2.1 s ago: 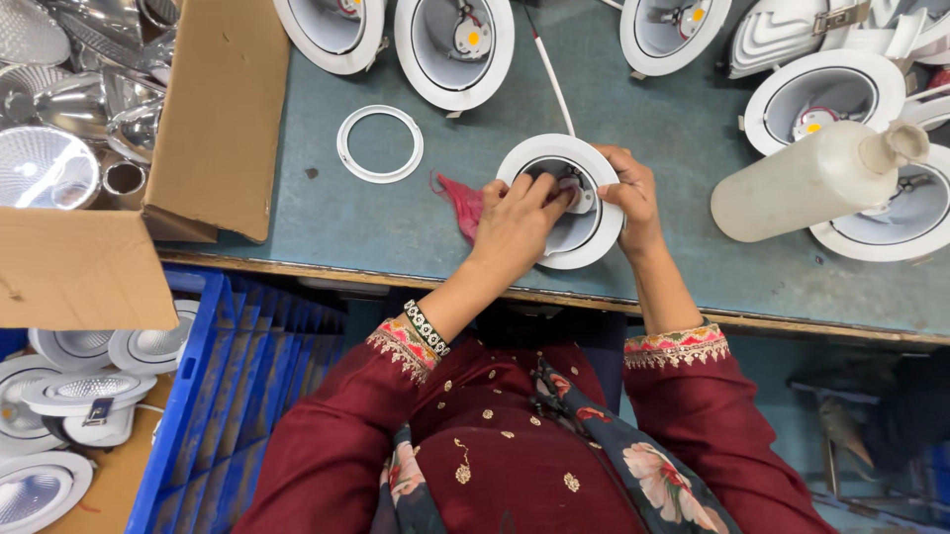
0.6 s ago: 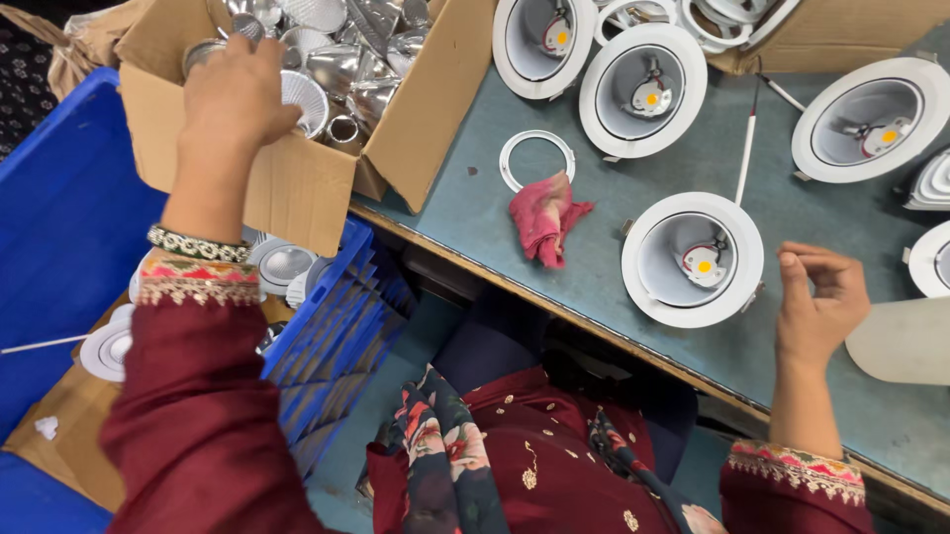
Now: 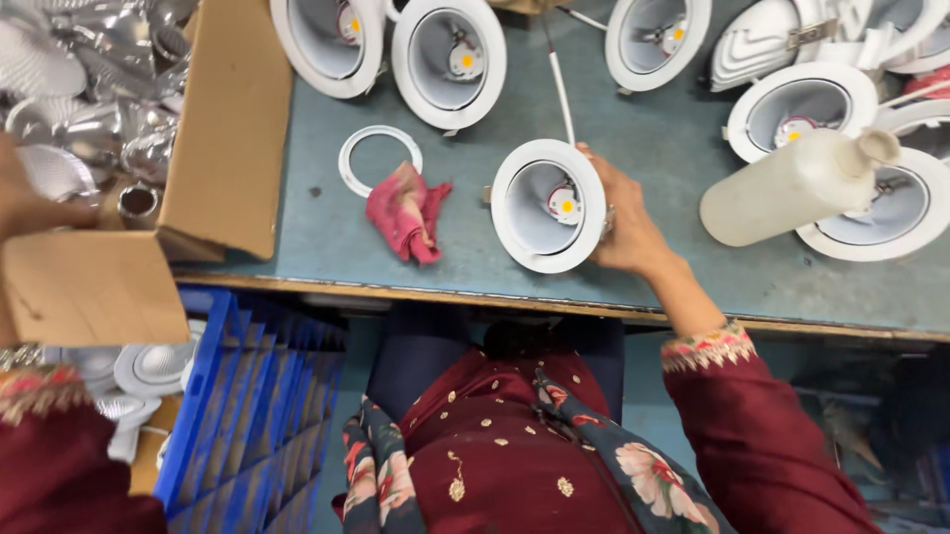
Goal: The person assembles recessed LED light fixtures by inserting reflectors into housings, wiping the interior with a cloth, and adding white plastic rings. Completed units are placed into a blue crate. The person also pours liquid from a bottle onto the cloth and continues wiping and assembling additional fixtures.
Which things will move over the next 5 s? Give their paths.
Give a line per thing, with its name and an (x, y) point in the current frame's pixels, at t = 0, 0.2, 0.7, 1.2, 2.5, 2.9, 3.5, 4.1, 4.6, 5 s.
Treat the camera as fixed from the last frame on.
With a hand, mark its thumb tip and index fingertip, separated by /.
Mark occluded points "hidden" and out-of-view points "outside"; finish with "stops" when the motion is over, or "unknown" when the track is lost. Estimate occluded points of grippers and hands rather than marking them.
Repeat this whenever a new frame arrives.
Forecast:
white LED light housing: (548, 205) (553, 209) (578, 210) (573, 215) (539, 247) (538, 243) (536, 240) (549, 238) (540, 243) (540, 240)
silver faceted reflector cup: (52, 178) (22, 181) (33, 180) (10, 187) (596, 225) (585, 225) (581, 225) (587, 217) stops
left hand: (139, 217)/(99, 168) (138, 216)/(69, 156) (115, 210)/(17, 125) (22, 204)/outside (539, 283)/(595, 220) (537, 286)/(594, 222) (539, 278)/(588, 242) (549, 274)/(590, 230) (540, 274)/(589, 250) (530, 268)/(574, 255)
right hand: (566, 242)/(582, 159) (564, 247)/(578, 174) (558, 252)/(595, 197) (559, 254)/(599, 198) (527, 290)/(552, 229) (527, 290)/(554, 225) (529, 288)/(546, 241) (534, 289)/(549, 234) (532, 293)/(535, 253) (534, 293)/(536, 261)

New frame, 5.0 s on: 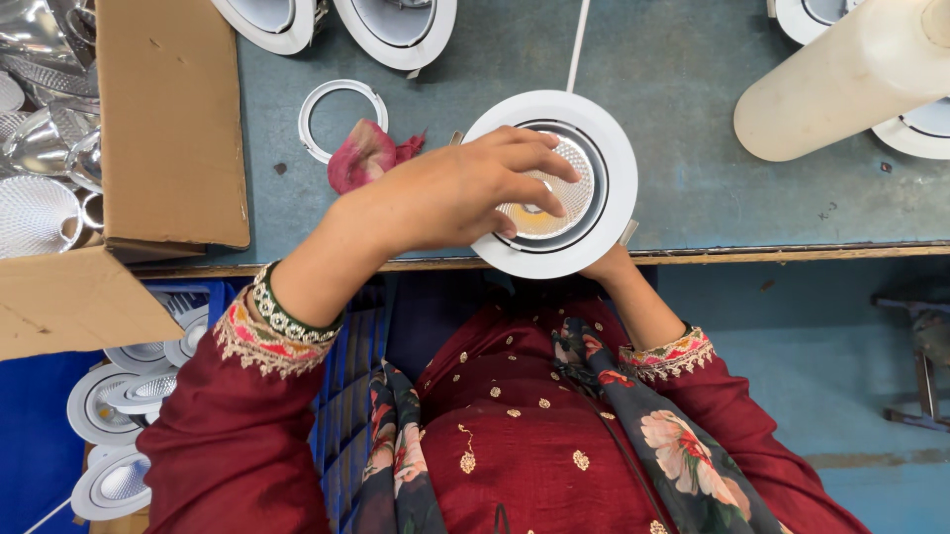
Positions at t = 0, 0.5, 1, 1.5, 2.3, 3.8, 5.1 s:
white LED light housing: (548, 184) (550, 190) (538, 201) (539, 197) (546, 182) (578, 175) (597, 162)
silver faceted reflector cup: (543, 185) (549, 192) (537, 195) (537, 182) (544, 182) (576, 174) (598, 151)
white plastic ring: (343, 120) (343, 120) (343, 120) (343, 120) (343, 120) (295, 79) (305, 95)
left hand: (510, 236)/(559, 217) (540, 247)/(574, 157) (531, 254)/(566, 156) (530, 243)/(569, 158) (413, 147)/(423, 141) (291, 74)/(260, 42) (344, 135)/(283, 59)
right hand: (542, 247)/(542, 209) (539, 251)/(548, 175) (538, 262)/(546, 171) (545, 223)/(537, 161) (544, 240)/(563, 195) (561, 226)/(579, 181) (632, 229)/(606, 165)

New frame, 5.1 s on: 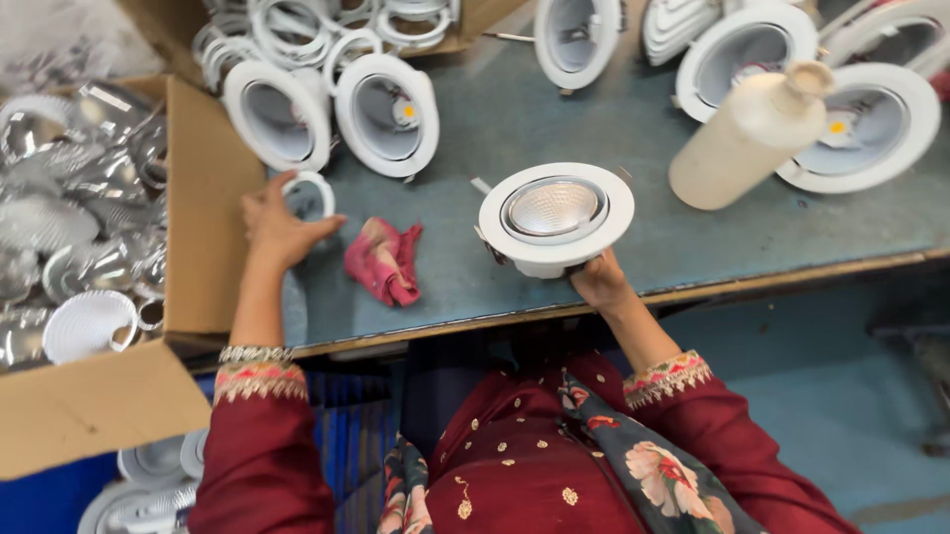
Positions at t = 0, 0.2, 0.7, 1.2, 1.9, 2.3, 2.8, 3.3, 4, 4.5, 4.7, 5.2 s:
white LED light housing: (554, 215) (579, 222) (536, 225) (533, 242) (573, 230) (573, 231) hidden hidden hidden (587, 234) (585, 229) (583, 227)
silver faceted reflector cup: (552, 206) (576, 212) (531, 222) (526, 235) (567, 225) (568, 227) hidden hidden hidden (587, 222) stops
white plastic ring: (307, 199) (319, 184) (491, 185) (526, 225) (580, 215) (583, 223) stops
left hand: (341, 225)/(288, 174) (348, 213)/(305, 151) (527, 217)/(477, 141) (569, 265)/(507, 181) (610, 263)/(583, 170) (611, 282)/(594, 179) (620, 267)/(580, 171) (605, 289)/(584, 183) (591, 285)/(612, 194) (657, 226)/(636, 127) (665, 251)/(656, 173) (667, 250)/(665, 179)
right hand: (592, 265)/(563, 216) (639, 230)/(570, 201) (599, 218)/(537, 196) (589, 206)/(534, 196) (577, 190)/(546, 170) (585, 193)/(545, 174) unknown

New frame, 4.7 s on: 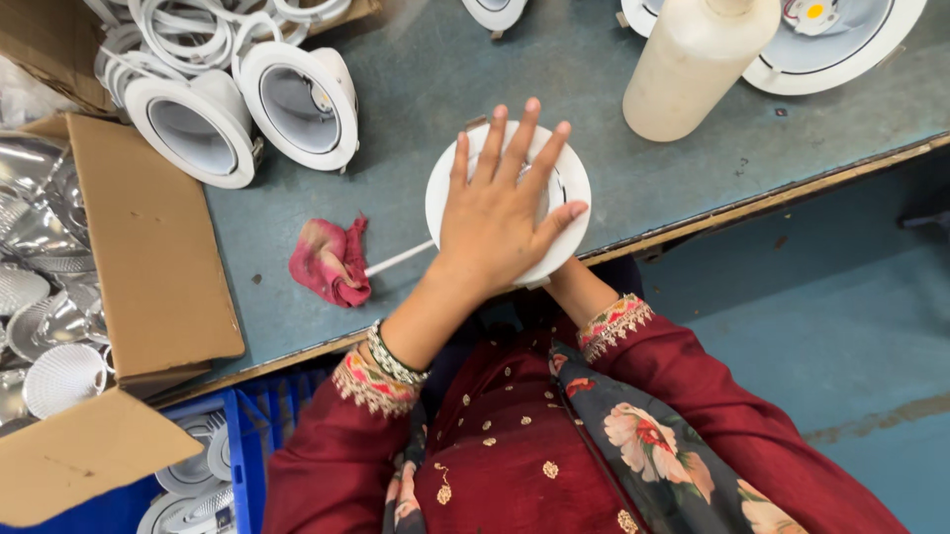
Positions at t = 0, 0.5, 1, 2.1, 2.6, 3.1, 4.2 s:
white LED light housing: (509, 200) (508, 198) (516, 198) (511, 217) (509, 205) outside outside
silver faceted reflector cup: (517, 190) (516, 193) (515, 196) (512, 215) (508, 203) outside outside
white plastic ring: (515, 196) (515, 196) (515, 196) (512, 215) (508, 203) outside outside
left hand: (590, 211)/(567, 125) (595, 208)/(580, 130) (470, 217)/(451, 198) (462, 213)/(463, 199) (458, 208)/(458, 193) outside outside
right hand: (520, 163)/(481, 147) (517, 160)/(479, 152) (514, 169)/(477, 168) (525, 176)/(488, 188) (518, 163)/(482, 180) (514, 187)/(492, 204) (514, 201)/(502, 194)

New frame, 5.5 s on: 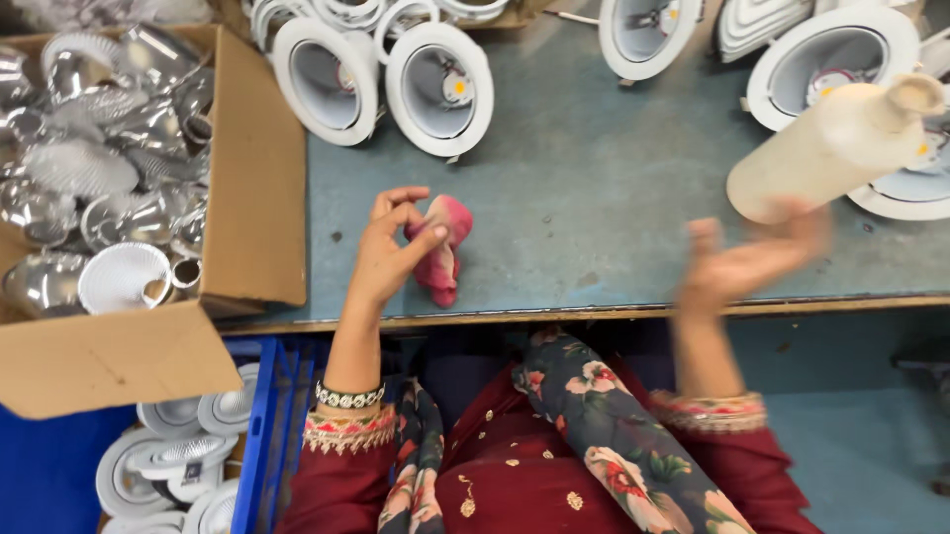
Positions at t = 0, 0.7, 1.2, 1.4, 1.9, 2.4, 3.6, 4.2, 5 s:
pink cloth: (441, 245) (535, 276) (562, 284) (557, 288) (557, 287) (540, 267) (460, 285) (504, 228) (519, 213)
translucent plastic bottle: (831, 151) (707, 147) (663, 158) (663, 145) (683, 110) (617, 144) (547, 48) stops
white LED light housing: (439, 89) (439, 89) (439, 89) (439, 89) (439, 89) (439, 89) (450, 102) (500, 231) (514, 223)
left hand: (443, 226)/(425, 232) (545, 253)/(550, 228) (571, 263)/(581, 225) (568, 263)/(581, 228) (566, 262)/(581, 224) (545, 251)/(552, 208) (439, 268)/(444, 237) (490, 254)/(505, 222) (515, 246)/(537, 210)
right hand: (691, 226)/(782, 207) (658, 182)/(758, 121) (618, 199)/(635, 174) (618, 192)/(624, 179) (631, 174)/(621, 177) (584, 187)/(650, 107) (478, 98)/(474, 55) (529, 223)/(526, 175) (557, 195)/(524, 164)

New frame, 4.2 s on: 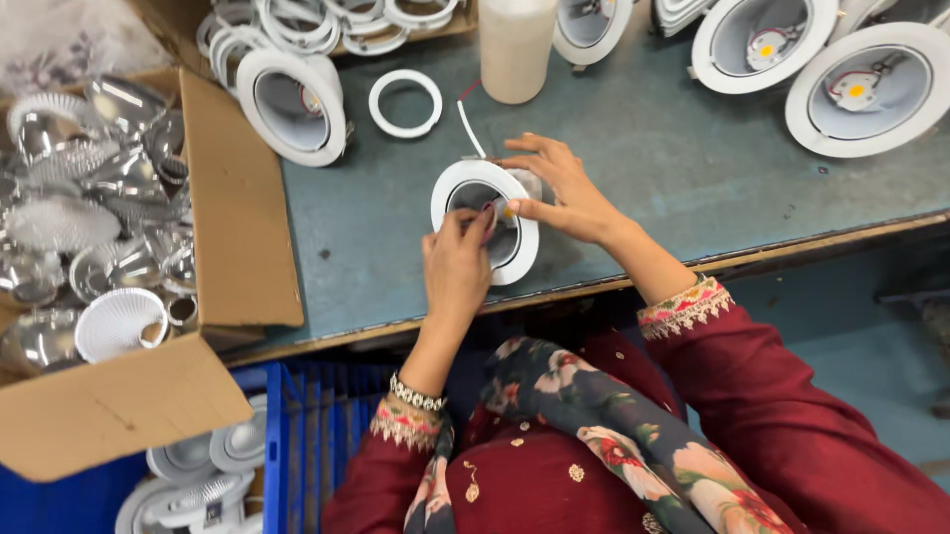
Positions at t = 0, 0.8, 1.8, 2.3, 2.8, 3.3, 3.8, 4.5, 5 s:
pink cloth: (488, 220) (501, 203) (423, 228) (436, 245) (419, 264) (412, 270) (410, 268) (363, 185) hidden
white LED light housing: (484, 221) (492, 212) (489, 209) (492, 210) (488, 187) (457, 148) (569, 103) (599, 123) (599, 123)
white LED light housing: (291, 107) (291, 107) (291, 107) (291, 107) (291, 107) (291, 107) (291, 107) (289, 97) (337, 151)
left hand: (477, 246)/(488, 214) (500, 236)/(518, 199) (486, 227)/(491, 207) (494, 242)/(514, 199) (399, 254)/(388, 221) (391, 261)/(381, 231) (390, 260)/(381, 231) (370, 128)/(302, 99) (407, 196)/(371, 150)
right hand: (511, 210)/(503, 165) (535, 180)/(500, 155) (526, 180)/(495, 158) (526, 186)/(502, 154) (520, 168)/(496, 130) (465, 191)/(448, 195) (612, 98)/(617, 43) (594, 224)/(606, 196) (556, 267)/(560, 238)

